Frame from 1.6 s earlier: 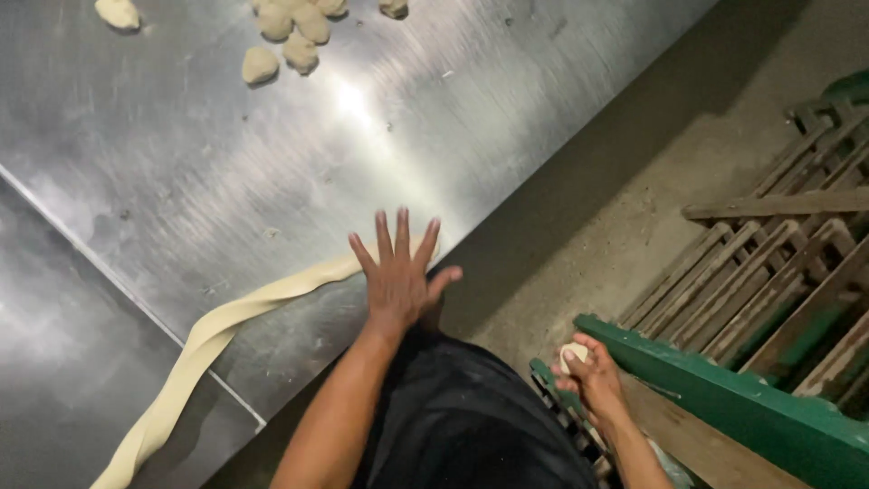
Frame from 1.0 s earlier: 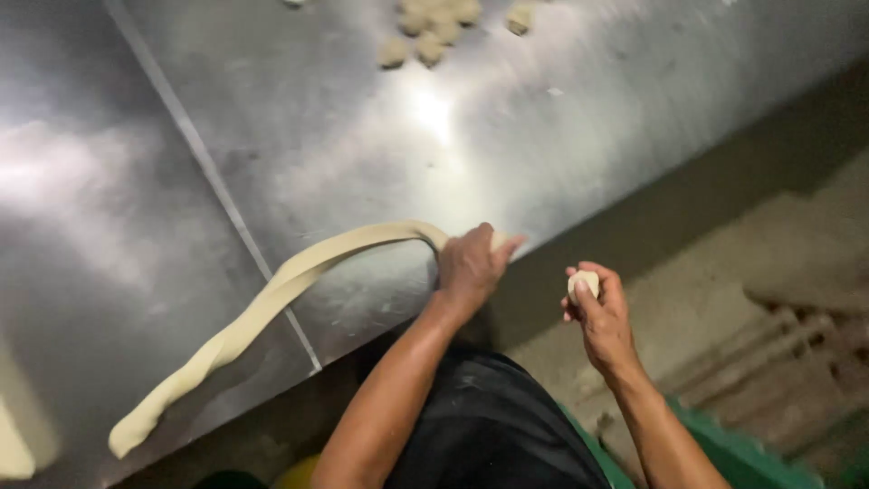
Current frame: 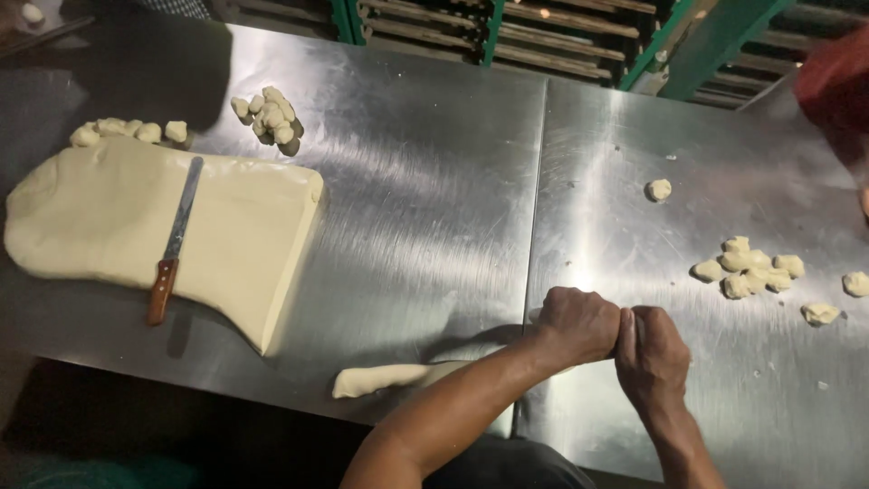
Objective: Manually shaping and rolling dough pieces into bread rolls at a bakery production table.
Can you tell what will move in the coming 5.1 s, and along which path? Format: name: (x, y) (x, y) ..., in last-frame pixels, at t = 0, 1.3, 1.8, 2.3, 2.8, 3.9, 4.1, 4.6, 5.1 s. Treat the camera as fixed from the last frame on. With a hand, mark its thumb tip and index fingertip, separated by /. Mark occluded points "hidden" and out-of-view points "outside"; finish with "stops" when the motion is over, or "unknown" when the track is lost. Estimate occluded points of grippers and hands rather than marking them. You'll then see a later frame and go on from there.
long dough rope: (445, 371) (475, 362) (495, 363) (482, 358) (490, 365) (470, 375) (492, 359) (489, 365) (475, 367)
left hand: (615, 319)/(598, 326) (661, 344)/(647, 335) (673, 341)/(661, 341) (636, 317)/(623, 320) (673, 330)/(691, 289) (628, 331)/(662, 276) (670, 323)/(660, 318) (653, 308)/(644, 311) (620, 318)/(649, 290)
right hand: (623, 320)/(629, 321) (696, 322)/(696, 304) (679, 308)/(668, 304) (689, 338)/(679, 363) (700, 325)/(710, 302) (681, 326)/(692, 303) (702, 309)/(704, 299) (680, 293)/(677, 316) (676, 319)/(680, 298)

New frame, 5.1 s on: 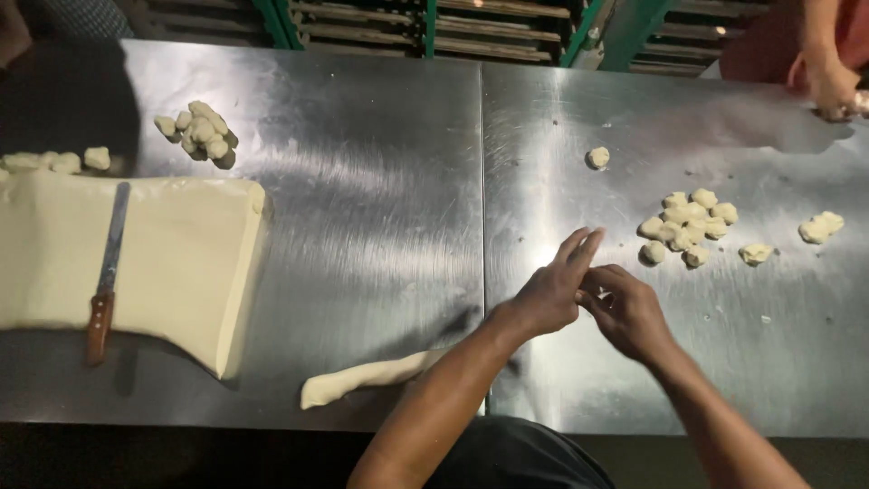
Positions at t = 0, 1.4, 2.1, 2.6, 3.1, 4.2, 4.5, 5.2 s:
long dough rope: (429, 360) (431, 359) (449, 340) (417, 366) (436, 337) (454, 362) (465, 348) (442, 329)
left hand: (561, 292)/(582, 261) (574, 295)/(578, 269) (594, 276)/(583, 278) (561, 278)/(557, 283) (505, 288)/(527, 230) (496, 288)/(494, 282) (532, 315)/(553, 268) (541, 334)/(531, 332)
right hand: (605, 283)/(605, 263) (590, 287)/(586, 274) (606, 247)/(607, 271) (580, 264)/(578, 283) (516, 276)/(526, 251) (537, 359)/(542, 368) (542, 313)/(548, 293) (560, 307)/(552, 326)

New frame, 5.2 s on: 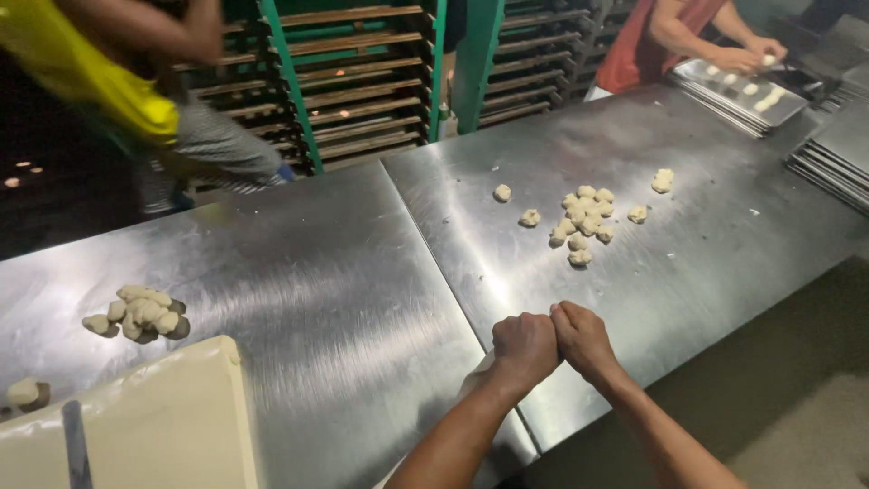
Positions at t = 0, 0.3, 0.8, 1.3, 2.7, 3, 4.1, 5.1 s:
long dough rope: (475, 378) (386, 469) (515, 298) (469, 366) (434, 414) (458, 407) (511, 377) (490, 380)
left hand: (555, 335)/(547, 338) (501, 315)/(496, 310) (530, 307)/(521, 303) (543, 283)/(535, 289) (506, 325)/(503, 329) (550, 405)/(546, 335) (468, 437)/(450, 404) (491, 398)/(476, 367)
right hand: (557, 305)/(558, 325) (543, 344)/(553, 356) (538, 288)/(533, 280) (552, 267)/(556, 286) (532, 338)/(544, 357) (547, 316)/(534, 304) (500, 433)/(485, 391) (601, 370)/(588, 349)

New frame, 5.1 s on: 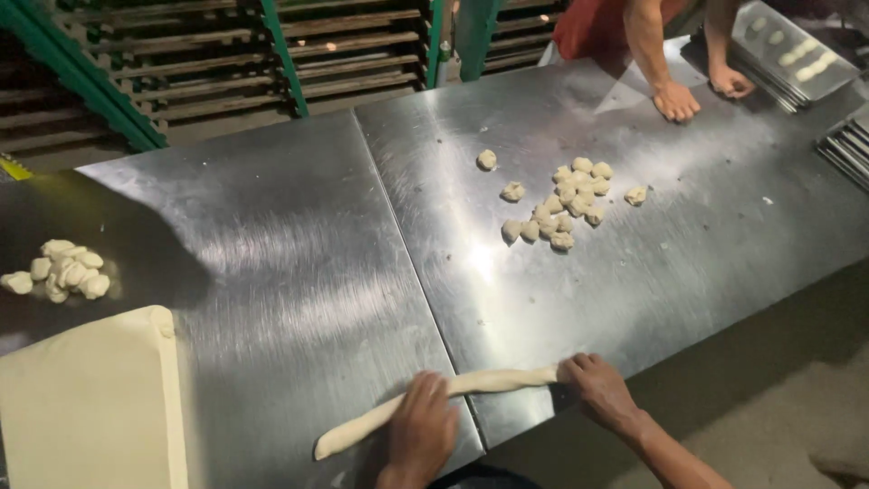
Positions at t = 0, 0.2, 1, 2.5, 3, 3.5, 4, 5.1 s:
long dough rope: (455, 384) (437, 392) (394, 397) (371, 427) (427, 387) (473, 343) (409, 403) (382, 439)
left hand: (452, 408)/(439, 375) (531, 383)/(523, 350) (527, 372)/(516, 361) (505, 345)/(497, 345) (456, 328)/(453, 327) (490, 344)/(480, 339) (496, 329)/(487, 330) (494, 337)/(481, 335)
right hand: (572, 378)/(562, 355) (554, 378)/(544, 358) (513, 330)/(520, 334) (483, 330)/(482, 317) (482, 373)/(498, 391) (504, 340)/(496, 333) (487, 303)/(490, 300) (481, 316)/(477, 304)

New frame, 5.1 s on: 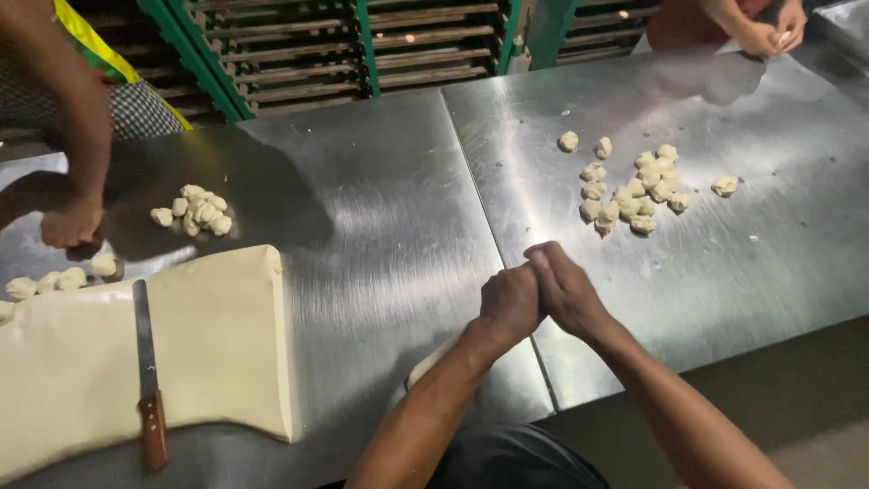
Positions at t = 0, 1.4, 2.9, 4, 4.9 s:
long dough rope: (434, 360) hidden hidden hidden (535, 240)
left hand: (546, 282)/(533, 281) (540, 272)/(533, 274) (514, 246)/(508, 248) (557, 244)/(551, 246) (551, 226)/(544, 228)
right hand: (537, 257)/(533, 248) (539, 237)/(537, 246) (546, 277)/(549, 300) (566, 210)/(562, 222) (554, 214)/(555, 201)

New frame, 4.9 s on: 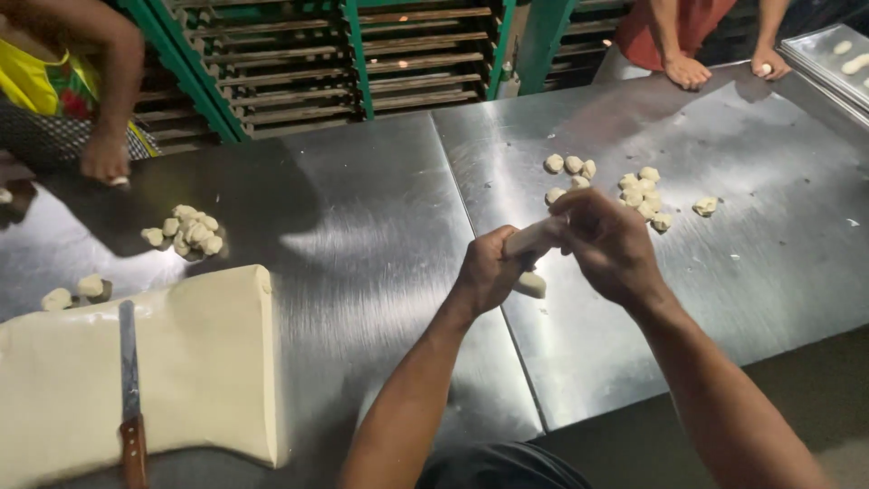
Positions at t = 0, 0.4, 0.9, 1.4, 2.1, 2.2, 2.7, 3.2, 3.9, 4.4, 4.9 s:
long dough rope: (527, 258) (530, 263) (534, 269) (537, 275) (483, 318) (473, 316) (508, 292) hidden hidden (394, 374) (410, 391)
left hand: (543, 245)/(536, 247) (564, 260)/(555, 264) (495, 268)/(493, 265) (546, 285)/(540, 285) (555, 300)/(548, 304) (540, 300)/(534, 303) (515, 289)/(512, 247) (546, 299)/(539, 299) (442, 332)/(444, 332) (448, 388)/(435, 339) (436, 438)/(420, 384)
right hand: (545, 233)/(546, 220) (554, 232)/(551, 233) (553, 303)/(550, 312) (557, 266)/(562, 246) (566, 271)/(570, 285) (559, 286)/(560, 303) (526, 290)/(520, 279) (540, 273)/(534, 278) (499, 352)/(492, 341) (514, 401)/(505, 376) (456, 409)/(446, 373)

